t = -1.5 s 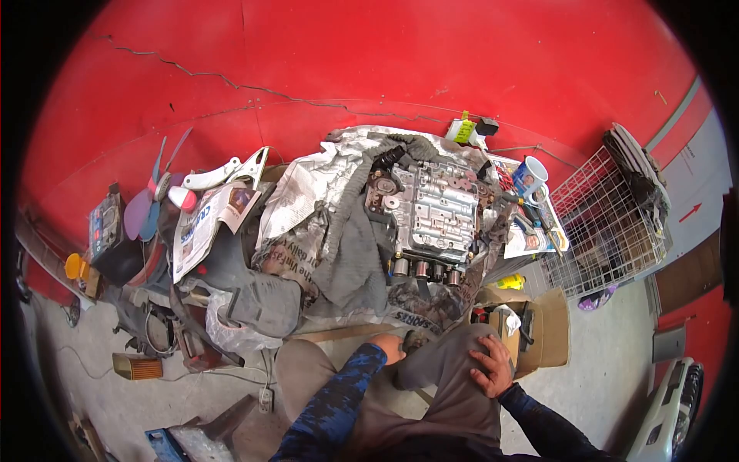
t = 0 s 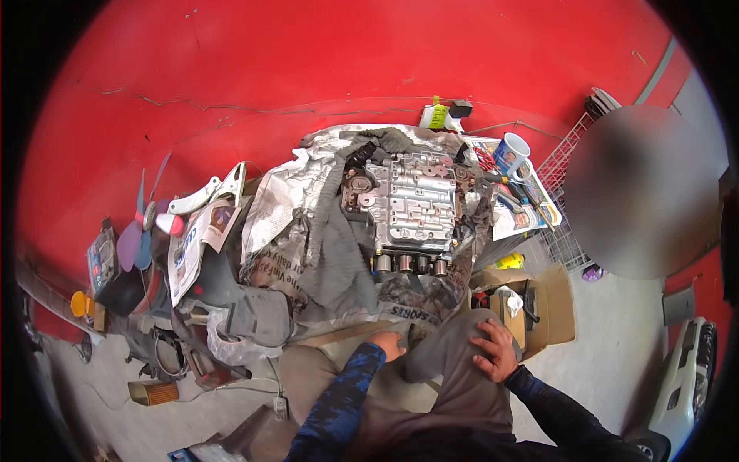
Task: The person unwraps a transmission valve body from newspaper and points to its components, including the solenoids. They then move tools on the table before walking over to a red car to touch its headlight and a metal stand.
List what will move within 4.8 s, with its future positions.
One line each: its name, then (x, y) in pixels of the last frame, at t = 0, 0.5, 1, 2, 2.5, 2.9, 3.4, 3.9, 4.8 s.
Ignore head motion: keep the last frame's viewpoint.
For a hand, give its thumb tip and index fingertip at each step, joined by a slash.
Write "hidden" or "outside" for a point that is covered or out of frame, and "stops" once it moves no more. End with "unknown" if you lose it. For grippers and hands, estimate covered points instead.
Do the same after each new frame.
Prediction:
left hand: (404, 351)/(399, 337) (399, 349)/(397, 333) (384, 286)/(389, 256) outside unknown
right hand: (475, 361)/(473, 340) (468, 365)/(467, 345) (476, 369)/(475, 350) (456, 360)/(455, 341) unknown

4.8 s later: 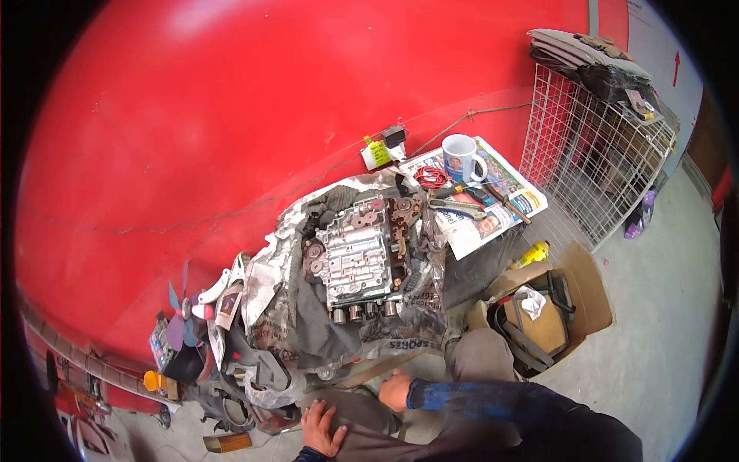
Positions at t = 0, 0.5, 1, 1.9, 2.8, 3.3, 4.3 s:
left hand: (349, 429)/(337, 409) (341, 419)/(341, 403) (340, 416)/(337, 400) (342, 419)/(338, 402) (335, 429)/(329, 413) (335, 434)/(328, 415) (340, 422)/(335, 406)
right hand: (396, 405)/(395, 398) (380, 394)/(380, 392) (380, 388)/(378, 387) (372, 393)/(370, 392) (371, 389)/(371, 388) (380, 386)/(378, 385) (384, 381)/(383, 380)

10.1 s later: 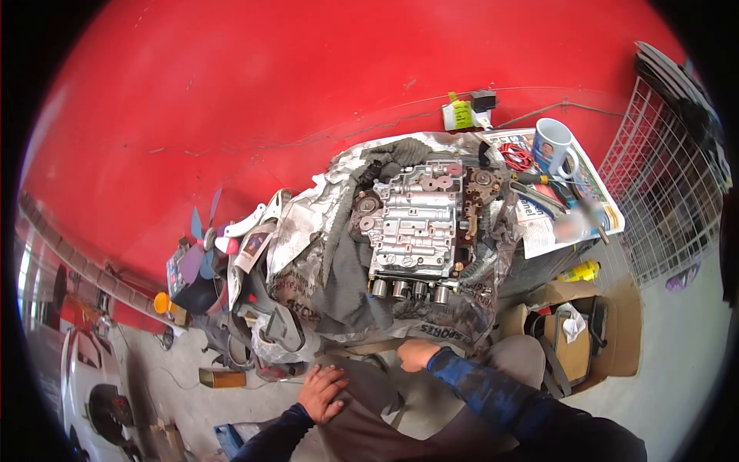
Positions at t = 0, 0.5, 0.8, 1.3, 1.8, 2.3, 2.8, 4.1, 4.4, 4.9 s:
left hand: (345, 404)/(347, 382) (369, 400)/(376, 380) (374, 401)/(380, 383) (370, 401)/(376, 382) (370, 399)/(376, 380) (380, 396)/(385, 379) unknown
right hand: (406, 365)/(409, 359) (409, 365)/(403, 355) (447, 339)/(439, 315) (441, 300)/(443, 258) (438, 320)/(439, 290) (443, 325)/(449, 292) (483, 306)/(489, 286) (495, 364)/(507, 339) (478, 422)/(498, 385) (427, 426)/(437, 384)

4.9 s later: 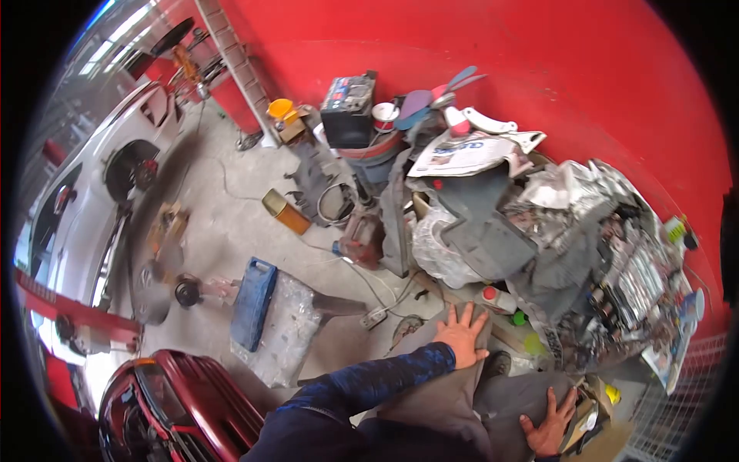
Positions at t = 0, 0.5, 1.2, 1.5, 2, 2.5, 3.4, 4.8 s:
left hand: (484, 353)/(482, 312) (445, 339)/(436, 301) (321, 448)/(317, 452) (197, 435)/(188, 433) (176, 413)/(157, 409) (186, 422)/(156, 408) stops
right hand: (521, 418)/(554, 391) (514, 388)/(535, 357) (527, 397)/(511, 389) (494, 344)/(500, 341) (347, 299)/(358, 298) (419, 307)/(431, 307) (385, 303)/(396, 302) (404, 315)/(409, 310)

